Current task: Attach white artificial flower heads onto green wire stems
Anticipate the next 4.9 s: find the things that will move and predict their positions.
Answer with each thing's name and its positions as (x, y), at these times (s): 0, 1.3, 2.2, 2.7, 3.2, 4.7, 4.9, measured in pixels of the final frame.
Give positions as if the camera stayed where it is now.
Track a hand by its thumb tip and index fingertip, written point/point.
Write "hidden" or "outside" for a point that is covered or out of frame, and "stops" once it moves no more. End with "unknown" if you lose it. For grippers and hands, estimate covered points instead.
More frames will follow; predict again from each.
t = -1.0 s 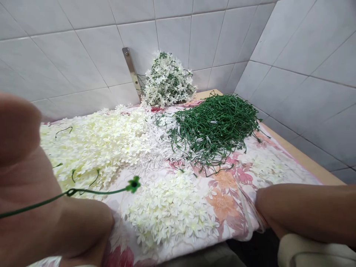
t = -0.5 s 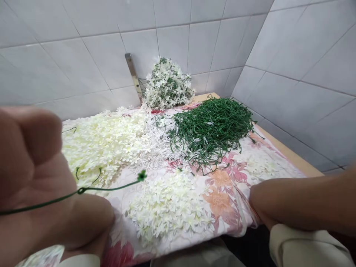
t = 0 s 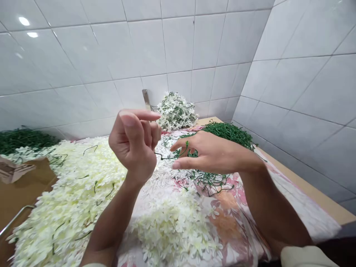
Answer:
green wire stem: (161, 156) (156, 109) (208, 137) (229, 184) (233, 179) (182, 131) (180, 134)
white artificial flower head: hidden hidden hidden (245, 197) (246, 186) (208, 126) (208, 126)
left hand: (126, 109)/(157, 122) (167, 109)/(168, 111) (210, 143)/(206, 147) (238, 191)/(233, 192) (238, 184)/(231, 186) (181, 137)/(191, 137) (176, 134)/(187, 134)
right hand: (169, 162)/(175, 159) (252, 156)/(248, 162) (241, 176)/(246, 184) (239, 195)/(250, 206) (239, 189)/(237, 186) (214, 124)/(209, 146) (210, 124)/(208, 147)

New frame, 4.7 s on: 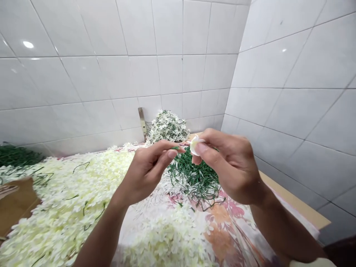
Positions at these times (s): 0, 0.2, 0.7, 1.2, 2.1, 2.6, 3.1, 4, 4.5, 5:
green wire stem: (175, 148) (174, 151) (179, 152) (179, 152) (176, 150) (175, 150) (173, 147) (172, 146) (172, 144) (183, 154)
white artificial flower head: (195, 145) (195, 145) (188, 154) (186, 152) (182, 149) (179, 148) (178, 146) (177, 145) (177, 144) (190, 154)
left hand: (174, 154)/(183, 153) (171, 151)/(180, 151) (174, 153)/(183, 150) (176, 154)/(180, 152) (175, 154)/(177, 154) (175, 152)/(175, 153) (171, 147)/(172, 148) (173, 145)/(172, 150) (177, 146)/(172, 149) (186, 155)/(181, 157)
right hand: (198, 144)/(196, 161) (196, 143)/(196, 161) (189, 152)/(191, 167) (186, 151)/(188, 166) (182, 151)/(187, 167) (180, 151)/(180, 162) (180, 149)/(180, 158) (177, 146)/(180, 158) (176, 145)/(178, 157) (235, 175)/(235, 178)

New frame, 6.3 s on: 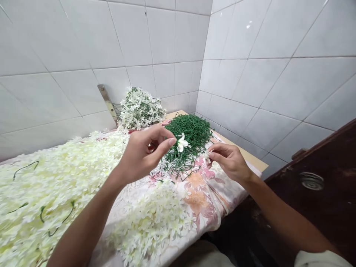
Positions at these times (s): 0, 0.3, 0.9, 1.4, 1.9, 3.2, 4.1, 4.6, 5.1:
green wire stem: (174, 142) (171, 135) (166, 131) (163, 129) (163, 130) (149, 121) (158, 103) (115, 100) (110, 104)
white artificial flower head: (182, 143) (179, 134) (173, 126) (169, 124) (168, 123) (154, 116) (173, 95) (135, 87) (145, 85)
white artificial flower head: (206, 156) (195, 136) (178, 131) (174, 136) (174, 137) (169, 150) (169, 122) (148, 115) (144, 118)
left hand: (174, 141)/(172, 147) (168, 134)/(167, 141) (168, 132)/(169, 135) (163, 134)/(164, 141) (162, 136)/(163, 142) (153, 122)/(153, 135) (157, 117)/(160, 124) (123, 108)/(131, 115) (125, 111)/(130, 124)
right hand: (209, 155)/(209, 155) (196, 135)/(198, 135) (180, 135)/(185, 135) (166, 144)/(167, 133) (168, 140)/(170, 142) (165, 153)/(171, 158) (166, 126)/(167, 131) (147, 120)/(146, 123) (142, 123)/(143, 125)

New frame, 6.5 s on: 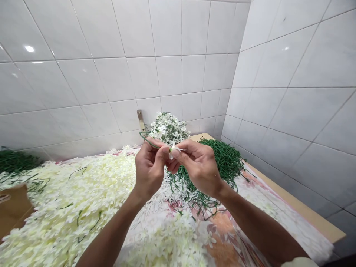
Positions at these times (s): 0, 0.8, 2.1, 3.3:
white artificial flower head: (174, 151) (172, 152) (172, 153) (166, 150)
left hand: (169, 145)/(164, 153) (166, 145)/(165, 156) (170, 150)/(166, 157) (150, 139)/(151, 129)
right hand: (170, 153)/(171, 159) (170, 155)/(171, 160) (172, 154)/(170, 160) (169, 157)/(162, 162)

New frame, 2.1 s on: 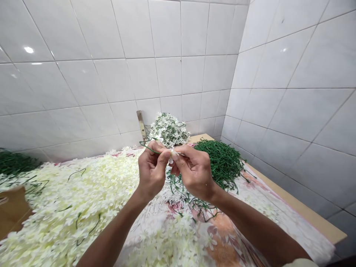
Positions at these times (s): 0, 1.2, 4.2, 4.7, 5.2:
left hand: (171, 151)/(167, 158) (150, 140)/(152, 130) unknown
right hand: (173, 156)/(170, 161) (169, 158)/(162, 163) (295, 109)/(276, 115) (277, 106)/(271, 120) (285, 95)/(270, 112)

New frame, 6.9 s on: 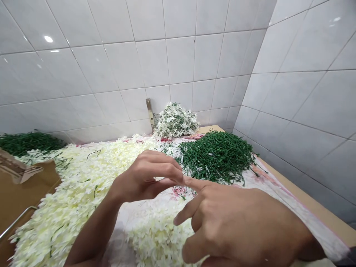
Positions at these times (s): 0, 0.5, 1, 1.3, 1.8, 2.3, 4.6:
left hand: (182, 185)/(183, 187) (186, 188)/(183, 186) (188, 187)/(186, 182) (187, 182)/(183, 175) (188, 180)/(185, 173) (184, 174)/(179, 168) (175, 149)/(171, 151)
right hand: outside/(210, 265) outside unknown

